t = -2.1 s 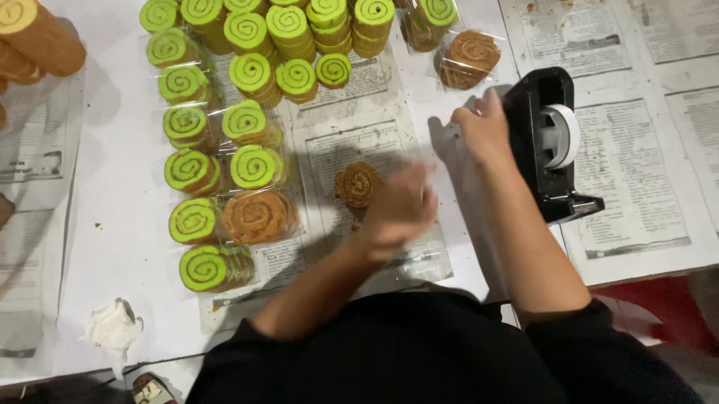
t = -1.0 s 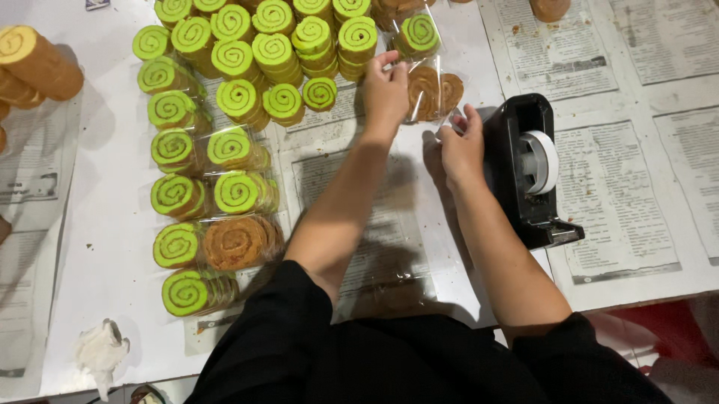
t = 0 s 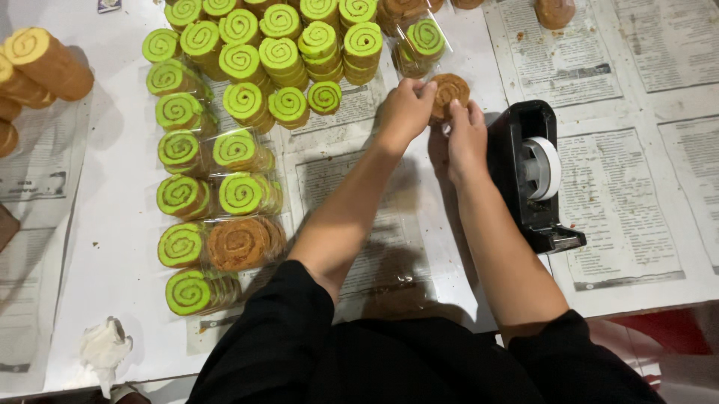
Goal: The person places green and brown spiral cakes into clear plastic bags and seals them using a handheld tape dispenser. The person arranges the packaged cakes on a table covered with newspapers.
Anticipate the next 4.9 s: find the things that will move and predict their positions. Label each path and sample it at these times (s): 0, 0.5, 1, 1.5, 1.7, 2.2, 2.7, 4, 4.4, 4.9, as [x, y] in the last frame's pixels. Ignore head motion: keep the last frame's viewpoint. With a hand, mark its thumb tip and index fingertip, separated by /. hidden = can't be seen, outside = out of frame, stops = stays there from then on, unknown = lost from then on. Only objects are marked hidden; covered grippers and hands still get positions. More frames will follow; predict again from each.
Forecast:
wrapped brown spiral cake stack: [447, 95] [439, 110] [357, 142] [85, 151] [64, 114] [89, 94] [120, 106] hidden hidden [38, 172]
wrapped brown spiral cake: [238, 242] [238, 242] [238, 242] [238, 242] [238, 242] [238, 242] [238, 242] [236, 242] [221, 251] [185, 236]
left hand: [436, 83]/[422, 90] [429, 101]/[415, 111] [335, 141]/[355, 132] [63, 149]/[103, 145] [45, 112]/[73, 109] [76, 90]/[94, 89] [111, 89]/[123, 102] [217, 282]/[217, 251] [217, 294]/[206, 228] [192, 274]/[170, 220]
right hand: [451, 95]/[467, 95] [453, 107]/[454, 109] [375, 138]/[365, 125] [94, 143]/[109, 142] [51, 114]/[66, 118] [233, 109]/[233, 100] [290, 138]/[291, 127] [251, 228]/[261, 235] [229, 229]/[258, 241] [250, 232]/[260, 237]

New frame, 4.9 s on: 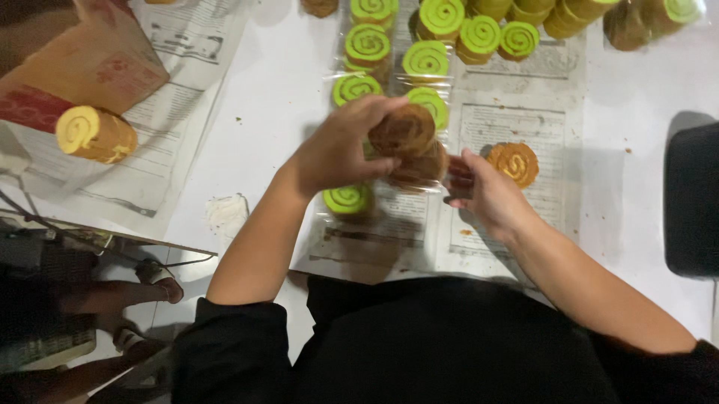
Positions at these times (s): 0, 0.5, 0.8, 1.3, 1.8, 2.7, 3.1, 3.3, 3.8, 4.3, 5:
wrapped brown spiral cake: [402, 130] outside outside outside stops
wrapped brown spiral cake stack: [420, 167] [420, 167] [420, 167] [430, 161] [418, 166] [425, 183] [439, 189] [455, 171] [252, 3] [304, 17] [311, 48]
left hand: [397, 171]/[406, 106] outside outside [413, 171]/[404, 159] [403, 189]/[412, 169] [403, 227]/[403, 219] [434, 209]/[418, 211] [443, 206]/[441, 193] outside/[242, 10] outside/[302, 23] outside/[280, 17]
right hand: [459, 150]/[441, 161] [378, 65]/[377, 63] [401, 89]/[400, 80] [439, 167]/[437, 159] [429, 151]/[430, 169] [434, 172]/[442, 172] [442, 190]/[448, 198] [456, 174]/[460, 170] outside/[248, 5] [292, 2]/outside [338, 3]/[334, 5]

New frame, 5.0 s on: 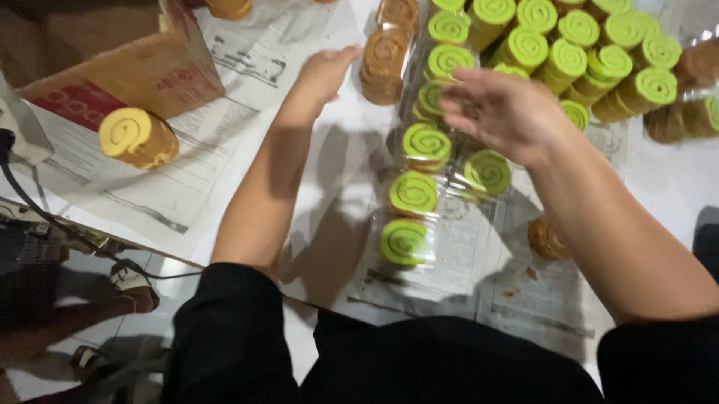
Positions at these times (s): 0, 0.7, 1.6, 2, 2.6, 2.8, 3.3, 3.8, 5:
wrapped green spiral cake: [406, 242] [404, 247] [391, 277] [387, 295] [425, 279] [424, 271] [441, 272] [454, 275] [362, 141]
left hand: [358, 46]/[358, 62] [401, 258]/[374, 243] [387, 289]/[366, 274] [383, 308]/[365, 285] [414, 294]/[413, 294] [411, 285]/[420, 288] [440, 307]/[434, 312] [445, 292]/[425, 272] [358, 142]/[343, 124]
right hand: [464, 80]/[449, 76] [423, 254]/[417, 254] [402, 287]/[407, 274] [403, 305]/[401, 289] [445, 288]/[448, 266] [455, 275]/[461, 252] [440, 281]/[457, 250] [458, 281]/[461, 249] [453, 236]/[454, 215]

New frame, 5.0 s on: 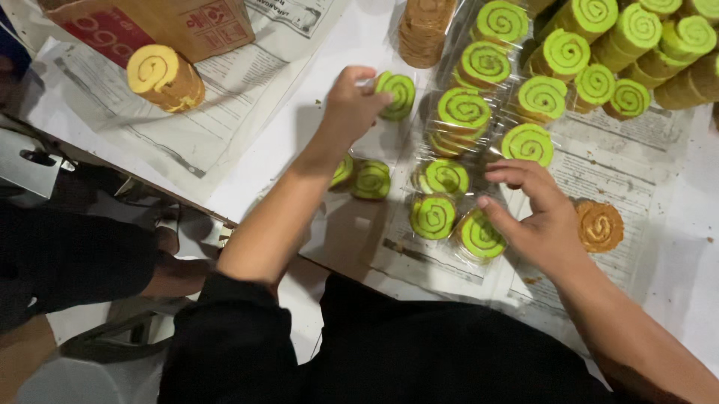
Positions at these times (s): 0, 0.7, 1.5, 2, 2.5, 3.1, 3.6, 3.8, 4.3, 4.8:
wrapped green spiral cake: [340, 171] [333, 163] [381, 79] [399, 79] [408, 82] stops
wrapped green spiral cake: [371, 180] [361, 177] [407, 76] hidden hidden hidden hidden hidden hidden hidden
wrapped green spiral cake: [433, 217] [433, 217] [433, 217] [433, 217] [433, 217] [430, 214] [407, 202] [409, 205] [401, 202] [408, 204]
wrapped green spiral cake: [481, 233] [481, 233] [481, 233] [481, 233] [481, 233] [472, 234] [453, 223] [455, 223] [453, 223] [467, 229]
left hand: [390, 95]/[376, 76] [326, 173]/[332, 136] [378, 71]/[380, 59] [400, 65]/[387, 66] [400, 108]/[390, 117] [427, 225]/[407, 211] [410, 196]/[401, 203] [405, 200]/[403, 197] [414, 206]/[411, 187] [420, 204]/[413, 191]
right hand: [482, 201]/[487, 179] [373, 200]/[366, 156] [416, 91]/[403, 61] [466, 148]/[462, 134] [457, 263]/[458, 206] [463, 265]/[455, 226] [459, 268]/[457, 215] [444, 235]/[441, 188] [446, 227]/[441, 207] [461, 224]/[458, 210]

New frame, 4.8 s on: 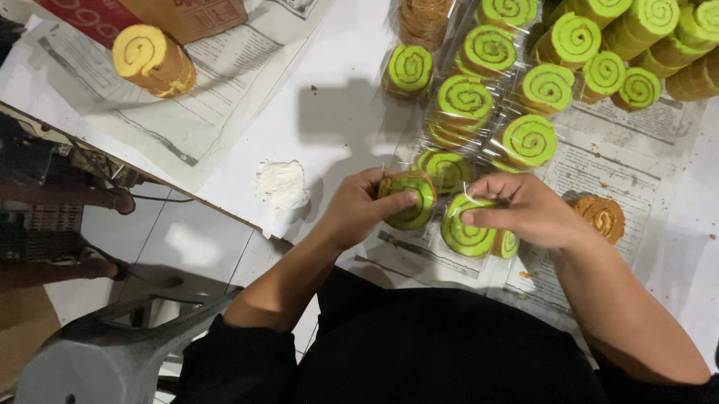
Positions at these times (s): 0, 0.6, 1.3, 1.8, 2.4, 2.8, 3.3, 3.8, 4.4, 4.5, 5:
wrapped green spiral cake: [407, 200] [411, 206] [415, 207] [417, 206] [428, 240] [404, 202] [419, 193] [416, 196] [422, 204] [422, 209] [408, 200]
wrapped green spiral cake: [467, 224] [467, 226] [472, 232] [472, 229] [472, 207] [460, 206] stops
left hand: [419, 198]/[413, 184] [422, 205]/[412, 186] [443, 209]/[429, 186] [438, 218]/[426, 192] [455, 254]/[448, 224] [439, 222]/[425, 193] [441, 201]/[430, 181] [438, 202]/[429, 179] [442, 218]/[436, 192] [445, 230]/[438, 201] [433, 198]/[422, 177]
right hand: [462, 219]/[459, 204] [464, 223]/[453, 196] [454, 201]/[451, 206] [461, 194]/[461, 199] [475, 173]/[474, 181] [466, 183]/[464, 171] [465, 200]/[454, 179] [467, 212]/[444, 190] [463, 196]/[473, 194] [464, 194]/[477, 194] [491, 196]/[493, 191]

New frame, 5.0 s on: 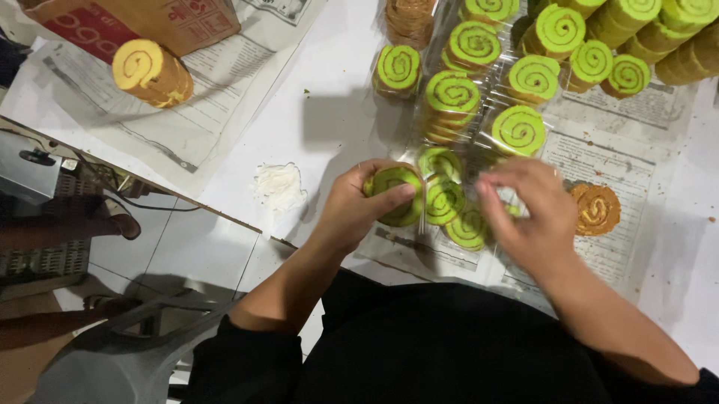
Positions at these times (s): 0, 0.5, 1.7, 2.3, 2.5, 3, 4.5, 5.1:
wrapped green spiral cake: [395, 195] [410, 199] [436, 199] [440, 207] [438, 207] [435, 208] [604, 218] [648, 239]
left hand: [419, 192]/[408, 172] [429, 198]/[411, 170] [407, 156]/[384, 149] [435, 214]/[424, 209] [427, 199]/[423, 187] [429, 209]/[414, 194] [585, 223]/[582, 203] [615, 246]/[618, 224]
right hand: [477, 188]/[479, 183] [432, 217]/[428, 195] [461, 244]/[447, 210] [452, 224]/[451, 211] [449, 222]/[460, 213] [454, 223]/[470, 214] [602, 245]/[627, 235] [671, 289]/[684, 271]

